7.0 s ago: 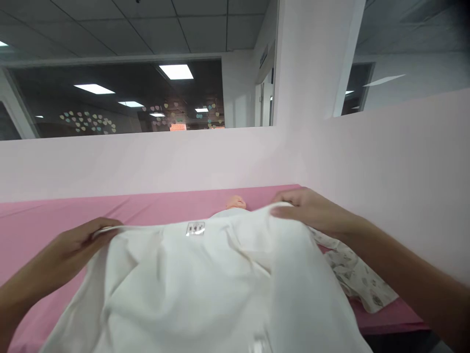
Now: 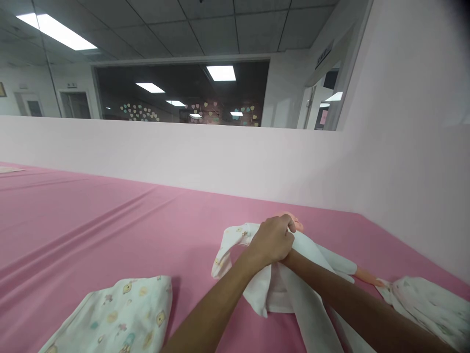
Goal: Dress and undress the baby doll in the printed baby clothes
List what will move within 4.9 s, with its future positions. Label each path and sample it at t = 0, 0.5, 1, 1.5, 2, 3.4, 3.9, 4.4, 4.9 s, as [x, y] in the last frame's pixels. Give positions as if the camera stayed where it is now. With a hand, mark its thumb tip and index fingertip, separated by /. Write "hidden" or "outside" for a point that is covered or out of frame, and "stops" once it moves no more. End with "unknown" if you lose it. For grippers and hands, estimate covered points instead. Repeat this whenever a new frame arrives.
white printed baby shirt: [253, 275] [253, 275] [272, 277] [267, 266] [266, 262] [332, 286] [339, 289] [340, 290] [353, 286]
baby doll: hidden hidden [305, 262] [303, 265] [305, 257] hidden [303, 266] [303, 264] [292, 266]
left hand: [284, 236]/[295, 235] [278, 235]/[287, 234] [266, 242]/[271, 229] [216, 245]/[218, 243] [214, 228]/[209, 223] unknown

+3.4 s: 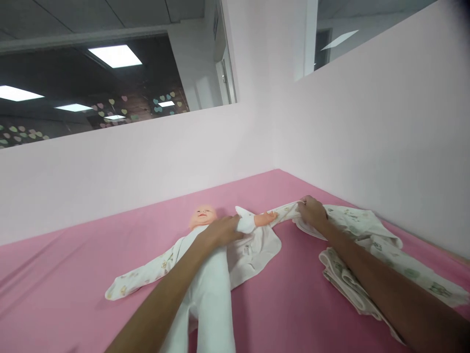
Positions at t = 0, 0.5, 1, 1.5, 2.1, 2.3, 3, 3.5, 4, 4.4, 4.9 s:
white printed baby shirt: [251, 253] [252, 255] [255, 254] [257, 249] [240, 251] [236, 250] [220, 250] [182, 291] [183, 289] [182, 294] [177, 297]
baby doll: hidden [202, 265] [202, 263] [200, 266] [207, 273] [196, 280] stops
right hand: [301, 202]/[299, 204] [270, 212]/[269, 209] [251, 216]/[254, 219] [263, 216]/[263, 217] [244, 249]/[237, 242] [247, 264]/[247, 264] [202, 288]/[199, 287] [220, 239]/[225, 238] unknown

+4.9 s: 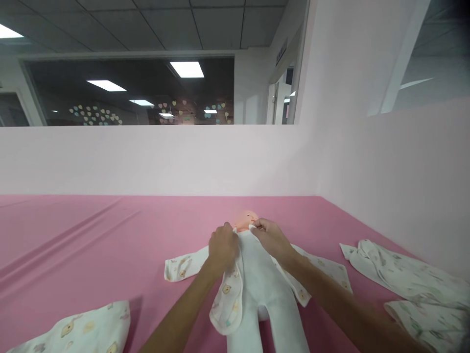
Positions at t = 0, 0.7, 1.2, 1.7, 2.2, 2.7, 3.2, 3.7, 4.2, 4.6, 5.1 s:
white printed baby shirt: [232, 282] [237, 293] [236, 297] [235, 284] [234, 282] [248, 246] [250, 243] [252, 243] [251, 246] [253, 245] [251, 249]
left hand: [230, 236]/[233, 239] [244, 239]/[246, 247] [245, 241]/[247, 249] [246, 243]/[246, 248] [245, 238]/[241, 247] [239, 264]/[238, 271] [246, 255]/[251, 265] [247, 259]/[253, 265] [246, 261]/[253, 272] [247, 263]/[249, 275] [249, 256]/[245, 266]
right hand: [254, 229]/[257, 234] [256, 231]/[255, 231] [251, 239]/[246, 242] [250, 245]/[248, 257] [251, 251]/[242, 243] [275, 261]/[270, 264] [267, 260]/[262, 266] [261, 255]/[256, 258] [257, 267]/[245, 267] [258, 269]/[244, 264] [259, 274]/[253, 256]

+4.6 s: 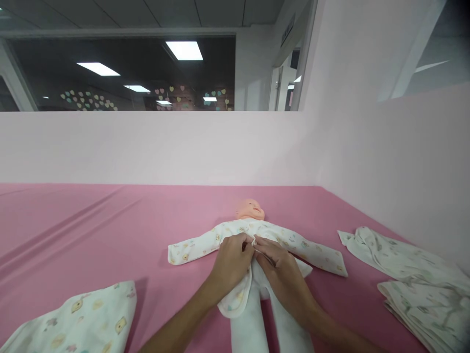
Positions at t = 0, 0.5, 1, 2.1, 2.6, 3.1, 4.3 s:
white printed baby shirt: [253, 230] [252, 234] [252, 234] [252, 237] [252, 242] stops
left hand: [248, 247]/[250, 257] [249, 240]/[246, 250] [246, 244]/[248, 247] [243, 264]/[252, 258] [250, 272]/[259, 270] [249, 280]/[260, 278] [252, 265]/[250, 284]
right hand: [258, 253]/[245, 248] [259, 257]/[253, 241] [258, 259]/[252, 243] [286, 271]/[281, 270] [273, 267]/[266, 264] [269, 277]/[262, 271] [269, 292]/[262, 260]

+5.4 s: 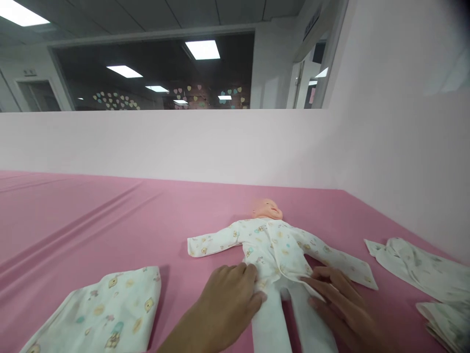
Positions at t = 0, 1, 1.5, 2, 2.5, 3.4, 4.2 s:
white printed baby shirt: [270, 245] [269, 228] stops
white printed baby pants: [103, 310] [103, 310] [103, 310] [126, 301] outside hidden hidden
left hand: [251, 294]/[251, 299] [236, 241]/[239, 237] [217, 286]/[221, 269] [102, 328]/[114, 311] [266, 314]/[266, 295] unknown
right hand: [315, 304]/[300, 284] [304, 247]/[300, 244] [311, 264]/[309, 257] [318, 254]/[316, 251] outside unknown

